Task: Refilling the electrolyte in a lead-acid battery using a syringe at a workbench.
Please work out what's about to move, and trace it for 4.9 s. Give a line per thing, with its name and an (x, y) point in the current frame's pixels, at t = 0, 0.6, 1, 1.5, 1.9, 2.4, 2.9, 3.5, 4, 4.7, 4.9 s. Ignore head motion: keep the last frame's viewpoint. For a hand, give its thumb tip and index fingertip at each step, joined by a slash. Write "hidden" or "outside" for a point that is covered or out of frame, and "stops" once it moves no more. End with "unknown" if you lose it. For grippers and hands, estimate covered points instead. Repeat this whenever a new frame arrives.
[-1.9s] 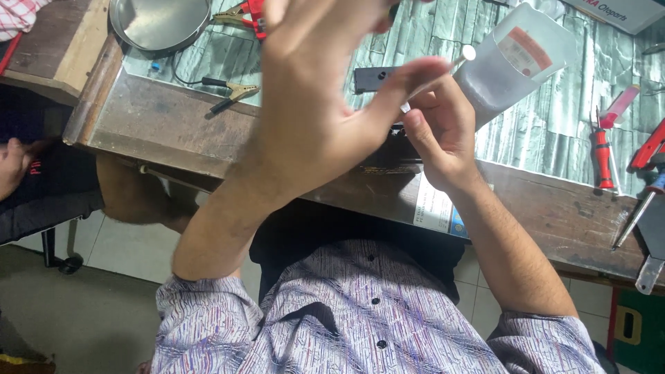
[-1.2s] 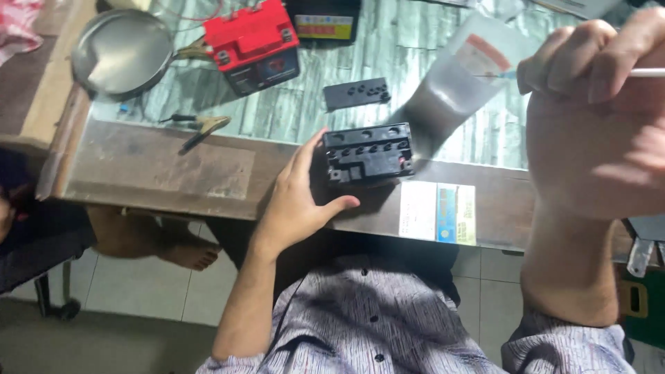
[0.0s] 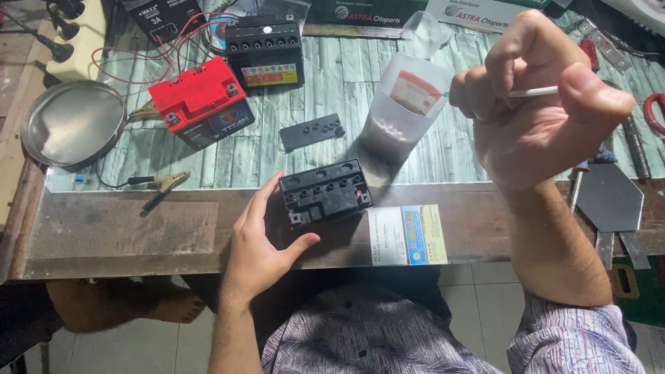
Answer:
thin syringe with white plunger: (504, 95) (499, 98) (460, 96) (310, 162) (296, 168) (299, 173) (300, 171) (303, 171) (309, 174) stops
left hand: (318, 235)/(279, 174) (318, 236)/(279, 175) (312, 232)/(279, 178) (308, 236)/(274, 182) (304, 234)/(273, 181) (304, 233)/(274, 181) (304, 233)/(274, 180) (305, 234)/(274, 181) (306, 236)/(266, 183) (299, 210)/(288, 191) (272, 193)/(276, 187)
right hand: (570, 74)/(513, 85) (538, 74)/(525, 76) (520, 91)/(494, 98) (323, 150)/(313, 160) (303, 155)/(298, 168) (304, 160)/(298, 170) (305, 162)/(297, 168) (307, 161)/(299, 167) (317, 167)/(310, 171) stops

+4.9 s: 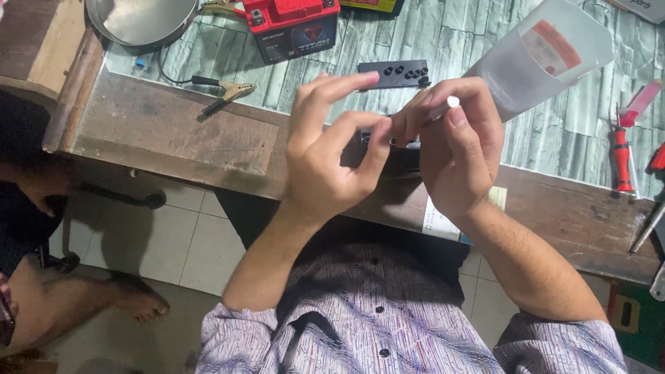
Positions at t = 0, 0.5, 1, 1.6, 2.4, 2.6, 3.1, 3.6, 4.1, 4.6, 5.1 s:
thin syringe with white plunger: (434, 114) (430, 105) (435, 108) (416, 113) (416, 116) (416, 116) (417, 116) (407, 114) (406, 108) (405, 111) (403, 116)
left hand: (385, 122)/(385, 117) (455, 113)/(462, 73) (449, 108)/(452, 70) (441, 112)/(441, 78) (433, 107)/(431, 94) (430, 107)/(426, 94) (432, 105)/(433, 90) (423, 108)/(417, 92) (417, 102)/(411, 92) (414, 103)/(420, 94) (412, 110)/(423, 100)
right hand: (450, 109)/(429, 109) (426, 117)/(416, 95) (422, 120)/(417, 89) (406, 117)/(399, 100) (405, 121)/(388, 116) (400, 118)/(385, 116) (404, 118)/(392, 115) (390, 121)/(380, 118) (394, 119)/(379, 114) (388, 118)/(386, 113) (386, 121)/(389, 115)

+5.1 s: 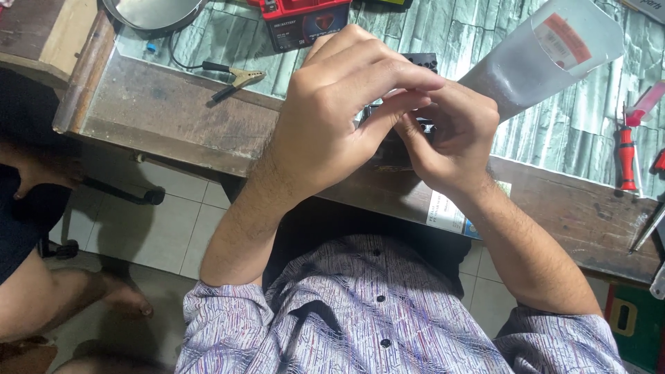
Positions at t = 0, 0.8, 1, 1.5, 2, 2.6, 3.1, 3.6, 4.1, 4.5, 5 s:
thin syringe with white plunger: (416, 100) hidden hidden hidden (420, 95) (428, 91) hidden hidden hidden hidden hidden
left hand: (425, 92)/(437, 81) (423, 87)/(437, 86) (421, 87)/(436, 83) (477, 59)/(501, 33) (448, 67)/(456, 57) (450, 68)/(457, 70) (483, 52)/(500, 32) (450, 60)/(473, 62) (467, 45)/(492, 33) (470, 69)/(488, 56) (494, 36)/(508, 32)
right hand: (397, 106)/(400, 101) (403, 107)/(409, 126) (403, 108)/(399, 118) (421, 124)/(415, 128) (404, 107)/(407, 119) (421, 100)/(423, 93) (425, 100)/(432, 97) (419, 99)/(423, 96) (420, 106)/(431, 106) (423, 105)/(421, 88) (426, 107)/(436, 103)

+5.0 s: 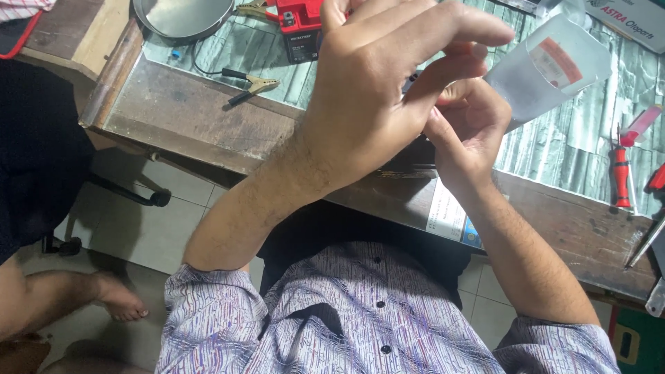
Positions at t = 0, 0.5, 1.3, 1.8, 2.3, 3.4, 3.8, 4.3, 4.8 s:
thin syringe with white plunger: hidden hidden (445, 83) (451, 76) (460, 83) (472, 93) outside outside outside
left hand: (486, 49)/(497, 44) (467, 59)/(475, 55) (443, 63)/(485, 36) (449, 58)/(473, 30) (489, 53)/(486, 22) (391, 136)/(376, 94) (403, 171)/(379, 104) stops
right hand: (428, 113)/(437, 111) (427, 113)/(430, 110) (427, 108)/(427, 110) (421, 110)/(432, 111) (423, 109)/(433, 109) (452, 103)/(454, 98) outside outside outside

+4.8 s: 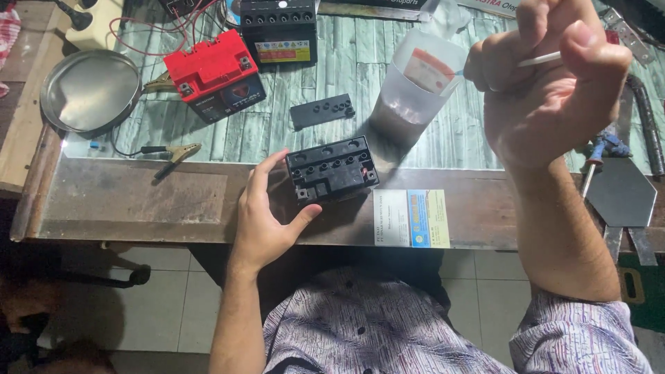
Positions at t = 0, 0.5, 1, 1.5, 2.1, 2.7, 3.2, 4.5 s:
thin syringe with white plunger: (525, 63) (498, 65) (540, 39) (564, 47) (515, 37) (561, 55) (561, 42) (487, 70)
right hand: (574, 37)/(530, 46) (528, 43)/(530, 31) (607, 42)/(578, 52) (613, 64)/(579, 79) (594, 18)/(543, 31) (624, 66)/(588, 61) (631, 31)/(581, 46) (558, 107)/(527, 79)

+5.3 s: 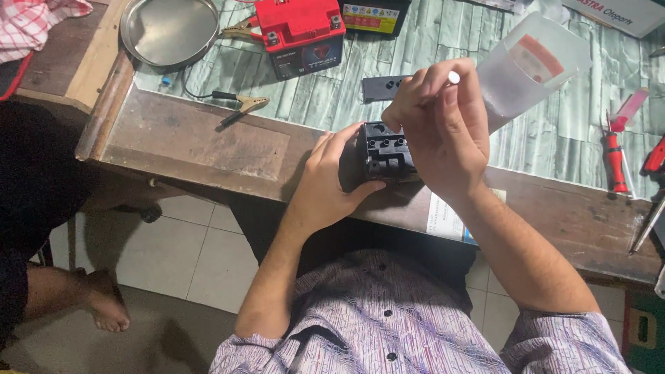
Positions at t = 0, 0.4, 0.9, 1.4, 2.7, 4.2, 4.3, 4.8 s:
thin syringe with white plunger: (426, 100) (410, 111) (398, 114) (399, 114) (397, 117) (395, 123) (395, 122) (400, 120)
left hand: (385, 182)/(362, 125) (385, 181)/(361, 125) (385, 185)/(360, 122) (383, 183)/(361, 122) (390, 189)/(355, 115) (388, 137)/(383, 130) stops
right hand: (445, 92)/(430, 100) (424, 107)/(409, 113) (416, 111)/(392, 108) (415, 110)/(393, 108) (405, 106)/(389, 116) (419, 96)/(418, 96) (416, 96)/(417, 98) (413, 89)/(421, 102)

